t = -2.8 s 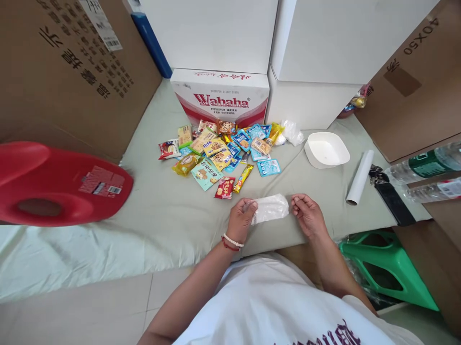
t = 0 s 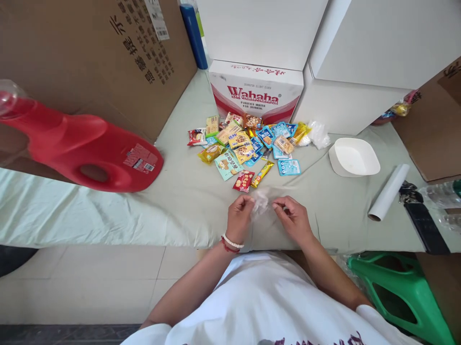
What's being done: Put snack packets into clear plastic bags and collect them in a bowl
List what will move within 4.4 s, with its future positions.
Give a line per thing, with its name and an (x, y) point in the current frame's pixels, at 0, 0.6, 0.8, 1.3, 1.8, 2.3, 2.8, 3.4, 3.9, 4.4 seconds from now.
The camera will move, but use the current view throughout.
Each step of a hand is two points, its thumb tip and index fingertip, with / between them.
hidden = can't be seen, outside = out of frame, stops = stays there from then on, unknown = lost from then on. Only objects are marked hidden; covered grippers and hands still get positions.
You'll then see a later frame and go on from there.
clear plastic bag: (261, 203) (263, 206) (263, 214) (265, 204) (285, 202) (292, 203) (287, 208) (287, 217) (287, 217) (278, 209)
orange cracker packet: (284, 145) (284, 145) (284, 145) (284, 145) (284, 145) (284, 145) (284, 145) (297, 153) (276, 212) (276, 212)
left hand: (257, 200)/(253, 203) (245, 195)/(251, 204) (243, 194)/(253, 196) (241, 192)/(252, 191) (256, 206)/(266, 196) (265, 207)/(269, 196) (260, 216)/(257, 195) (261, 228)/(264, 207) (256, 252)/(262, 226) (245, 208)/(242, 212)
right hand: (274, 205)/(274, 208) (277, 204)/(278, 207) (283, 204)/(283, 205) (282, 191)/(281, 194) (309, 192)/(307, 195) (314, 196)/(311, 185) (318, 215)/(310, 205) (301, 162)/(300, 154) (291, 249)/(287, 227) (303, 204)/(300, 207)

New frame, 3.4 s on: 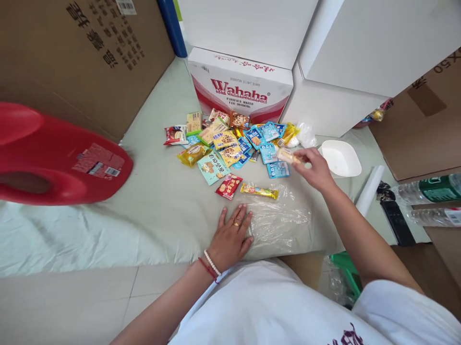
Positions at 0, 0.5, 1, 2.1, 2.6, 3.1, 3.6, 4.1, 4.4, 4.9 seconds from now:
clear plastic bag: (279, 218) (279, 218) (270, 216) (277, 220) (274, 215) (270, 213) (266, 211) (269, 212) (268, 212) (260, 222)
long yellow snack packet: (259, 192) (259, 192) (259, 192) (281, 204) (284, 234) (282, 232) (280, 236) (276, 234) (272, 234) (261, 231)
orange cracker packet: (287, 156) (266, 219) (266, 219) (265, 223) (263, 225) (265, 225) hidden hidden hidden (255, 218)
left hand: (251, 235)/(253, 213) (246, 262)/(252, 234) (233, 215)/(230, 220) (253, 224)/(254, 225) (252, 211)/(254, 212) (261, 217)/(262, 219) (261, 226)/(270, 217) (263, 225)/(267, 218) (262, 224)/(263, 216) (248, 225)/(251, 223)
right hand: (291, 165)/(290, 157) (283, 257)/(278, 233) (294, 209)/(290, 211) (279, 197)/(277, 193) (273, 230)/(268, 224) (272, 209)/(272, 214) (265, 214)/(264, 216) (261, 187)/(263, 180) (264, 194)/(264, 195) (264, 229)/(253, 227)

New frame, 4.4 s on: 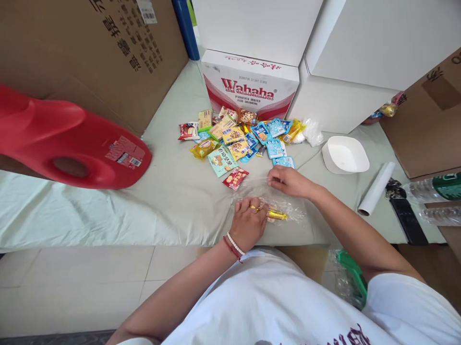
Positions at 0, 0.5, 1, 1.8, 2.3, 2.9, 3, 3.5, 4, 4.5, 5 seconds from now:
clear plastic bag: (272, 201) (265, 208) (258, 206) (277, 209) (276, 211) (278, 209) (279, 210) (273, 209) (257, 206) (254, 206) (268, 199)
long yellow snack packet: (274, 215) (265, 211) (256, 206) (272, 210) (274, 211) (273, 211) (274, 211) (274, 211) (272, 205) (270, 198) (269, 191)
orange cracker packet: hidden (260, 208) (255, 205) (268, 207) (270, 208) (270, 207) (270, 208) (270, 207) (269, 205) (268, 203) (268, 200)
left hand: (267, 213)/(268, 207) (254, 213)/(256, 211) (245, 202)/(239, 204) (264, 213)/(268, 205) (262, 214)/(269, 206) (264, 214)/(269, 206) (264, 214)/(269, 206) (264, 215)/(270, 209) (256, 210)/(263, 207) (255, 200)/(253, 203) (276, 210)/(273, 200)
right hand: (269, 185)/(270, 187) (269, 218)/(258, 216) (266, 217)/(256, 217) (302, 221)/(293, 219) (298, 210)/(291, 210) (307, 222)/(304, 220) (304, 220)/(306, 212) (299, 214)/(287, 213) (263, 203)/(253, 200) (255, 215)/(254, 196) (271, 202)/(268, 200)

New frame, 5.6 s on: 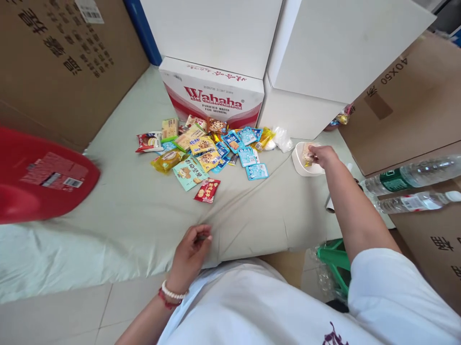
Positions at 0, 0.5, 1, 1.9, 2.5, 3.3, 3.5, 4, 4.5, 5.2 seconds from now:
clear plastic bag: (308, 156) (298, 154) stops
clear plastic bag: hidden hidden (282, 138) (248, 216) (256, 215) (276, 223) (268, 218) (256, 223) (260, 226) (243, 207)
long yellow snack packet: (308, 161) hidden hidden (297, 161) stops
orange cracker packet: (308, 153) (298, 151) stops
left hand: (212, 234)/(210, 228) (188, 253)/(189, 242) (185, 255)/(188, 247) (242, 219)/(238, 218) (235, 222)/(232, 224) (260, 218)/(265, 217) (259, 212)/(254, 218) (244, 211)/(238, 208) (263, 214)/(265, 219) (208, 196)/(208, 203)
right hand: (307, 144)/(311, 149) (306, 135)/(307, 142) (288, 131)/(289, 132) (267, 229)/(265, 229) (283, 203)/(279, 206) (286, 204)/(281, 207) (286, 203)/(284, 203) (274, 197)/(279, 202) (288, 193)/(285, 199) (278, 197)/(280, 199)

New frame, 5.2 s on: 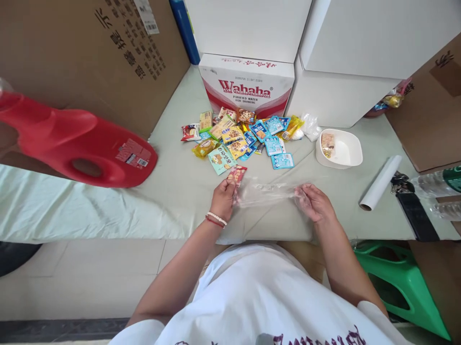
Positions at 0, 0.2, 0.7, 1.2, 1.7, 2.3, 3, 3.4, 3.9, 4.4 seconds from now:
clear plastic bag: (267, 194) (266, 192) (269, 191) (281, 202) (281, 206) (277, 209) stops
light blue snack packets: (282, 161) (282, 161) (282, 161) (282, 161) (282, 161) (286, 144) (260, 134) (270, 125) (283, 146) (278, 148)
left hand: (236, 180)/(235, 186) (240, 190)/(242, 184) (254, 206)/(257, 195) (253, 193)/(250, 204) (241, 219)/(257, 199) stops
right hand: (302, 186)/(305, 189) (292, 182)/(296, 186) (289, 194)/(293, 170) (319, 248)/(312, 253) (308, 174)/(299, 173) (284, 141)/(289, 146) (258, 133)/(264, 129) (273, 129)/(277, 120) (286, 151)/(286, 143) (284, 154)/(281, 142)

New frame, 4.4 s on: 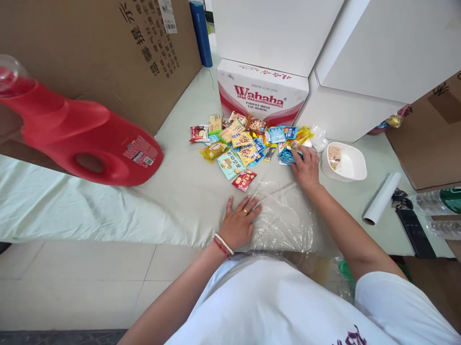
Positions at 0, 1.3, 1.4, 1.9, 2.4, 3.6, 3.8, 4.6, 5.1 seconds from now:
clear plastic bag: (285, 217) (285, 217) (285, 217) (285, 217) (277, 219) (274, 202) (272, 209) (282, 210) (282, 212)
light blue snack packets: (287, 156) (281, 203) (272, 209) (274, 213) (276, 212) (282, 206) (274, 209) (280, 208) (278, 210)
left hand: (249, 224)/(262, 208) (254, 227)/(258, 202) (254, 227)/(258, 205) (251, 226)/(256, 208) (236, 246)/(252, 227) (282, 221)/(291, 212) (274, 221)/(277, 215) (272, 211)/(275, 212) (283, 224)/(287, 212)
right hand: (293, 163)/(291, 151) (282, 208)/(280, 201) (277, 215)/(273, 208) (276, 220)/(272, 199) (307, 259)/(293, 252) (284, 190)/(281, 190) (285, 213)/(277, 212) (282, 222)/(269, 219) (305, 212)/(306, 209)

